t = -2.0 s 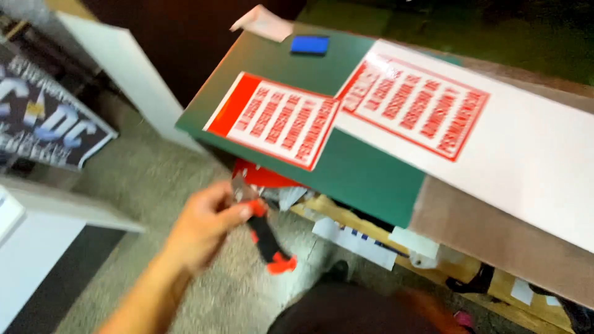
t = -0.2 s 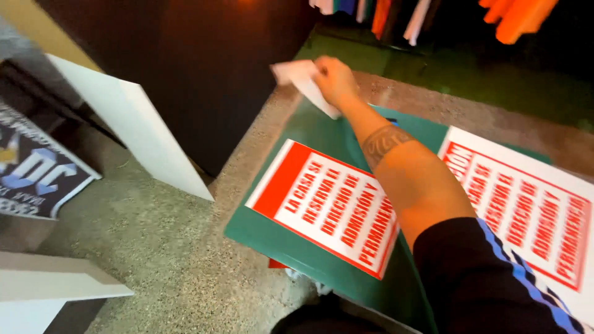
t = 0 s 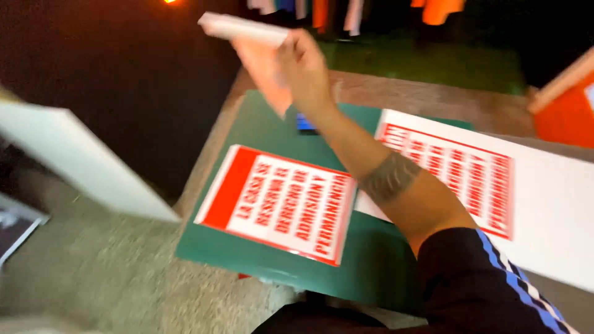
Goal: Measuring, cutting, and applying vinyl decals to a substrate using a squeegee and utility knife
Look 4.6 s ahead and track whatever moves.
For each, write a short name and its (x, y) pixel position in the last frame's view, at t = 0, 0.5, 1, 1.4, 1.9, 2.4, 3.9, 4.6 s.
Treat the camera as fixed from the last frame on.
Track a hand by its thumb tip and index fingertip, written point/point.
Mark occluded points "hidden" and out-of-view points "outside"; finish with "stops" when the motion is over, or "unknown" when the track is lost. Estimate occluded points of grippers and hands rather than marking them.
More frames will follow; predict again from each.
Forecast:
red and black utility knife: hidden hidden hidden (187, 315) (206, 285) (200, 282) (175, 304) (170, 300)
curled white paper scrap: (258, 54) outside outside hidden hidden hidden hidden hidden
right hand: (285, 50)/(283, 52) outside outside (486, 289)/(503, 291) outside (194, 288)/(214, 278) (231, 198)/(244, 166) (234, 198)/(244, 165)

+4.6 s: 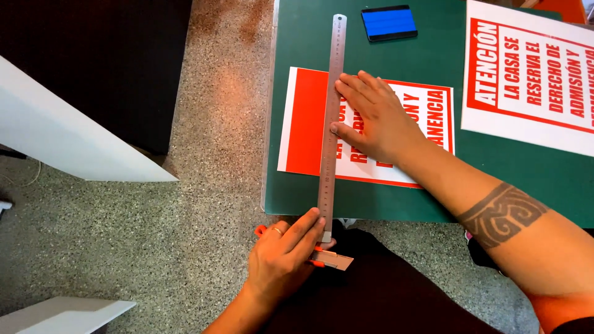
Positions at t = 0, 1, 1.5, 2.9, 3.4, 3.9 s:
red and black utility knife: (311, 254) (311, 255) (314, 256) (294, 99) (328, 90) (343, 90)
left hand: (330, 235)/(322, 221) (330, 238)/(322, 222) (330, 236)/(322, 222) (297, 124)/(287, 93) (332, 103)/(327, 80) (348, 110)/(340, 88)
right hand: (335, 126)/(338, 83) (334, 127)/(336, 82) (330, 168)/(336, 83) (329, 174)/(332, 101) (345, 170)/(347, 100) (344, 167)/(349, 90)

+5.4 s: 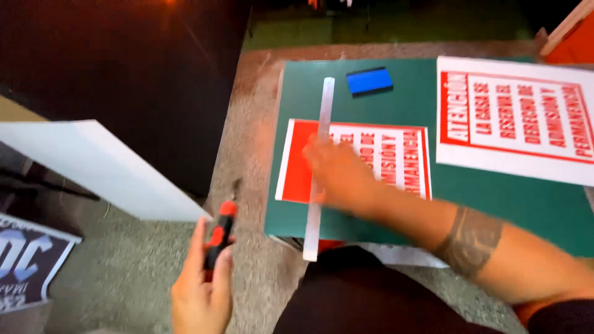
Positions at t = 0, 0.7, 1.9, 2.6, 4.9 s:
red and black utility knife: (221, 234) (225, 227) (287, 237) (581, 158) (582, 153)
steel ruler: (319, 167) (319, 167) (378, 148) outside outside
solid red vinyl strip: (295, 161) (252, 248) outside outside hidden
left hand: (237, 256)/(217, 220) (224, 229)/(224, 236) (395, 292)/(387, 288) outside outside
right hand: (312, 209)/(309, 154) (281, 282)/(270, 277) outside outside unknown

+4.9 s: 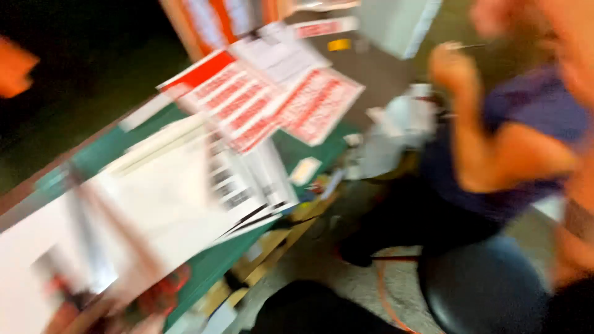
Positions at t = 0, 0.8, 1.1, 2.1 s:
red and black utility knife: (70, 292) (217, 282) (158, 287) (209, 258)
steel ruler: (88, 232) (77, 272) (103, 235) (262, 152)
long white board with red lettering: (37, 260) (37, 260) (37, 260) (78, 264)
left hand: (134, 297)/(128, 301) outside outside outside
right hand: (456, 107)/(469, 11) (138, 301)/(144, 311) (141, 269)/(151, 267) (298, 209)/(295, 205)

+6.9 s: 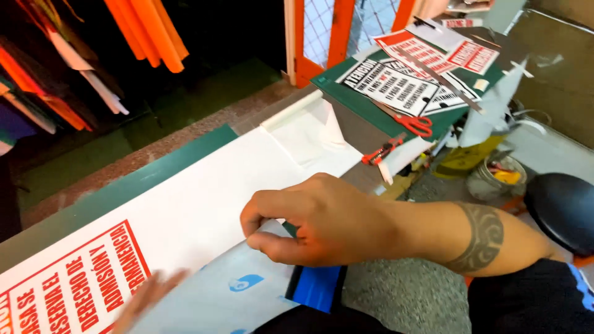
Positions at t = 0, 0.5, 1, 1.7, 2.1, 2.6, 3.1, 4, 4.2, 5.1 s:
red lettered vinyl decal sheet: (223, 292) (15, 324) (191, 237) (197, 235) (186, 236) (187, 236) (185, 237) (186, 234) (184, 237) (187, 240)
blue squeegee: (316, 287) hidden hidden hidden hidden hidden hidden hidden hidden (413, 93)

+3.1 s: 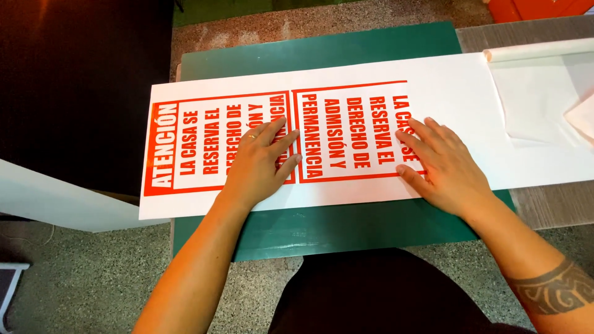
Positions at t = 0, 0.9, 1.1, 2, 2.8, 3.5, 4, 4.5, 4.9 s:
roll of translucent transfer tape: (541, 50) (541, 50) (541, 50) (541, 50) (524, 61) (536, 49) (588, 77) outside outside
left hand: (297, 156)/(297, 132) (296, 157)/(298, 132) (295, 155)/(297, 129) (380, 128)/(380, 104) (488, 205)/(475, 179) (504, 139)/(484, 90) (492, 144)/(479, 91) (483, 146)/(470, 89) (515, 91)/(481, 54)
right hand: (398, 170)/(398, 134) (399, 169)/(398, 135) (398, 169)/(399, 132) (566, 134)/outside (547, 65)/(536, 57) (537, 59)/(517, 36) (583, 83)/outside outside outside

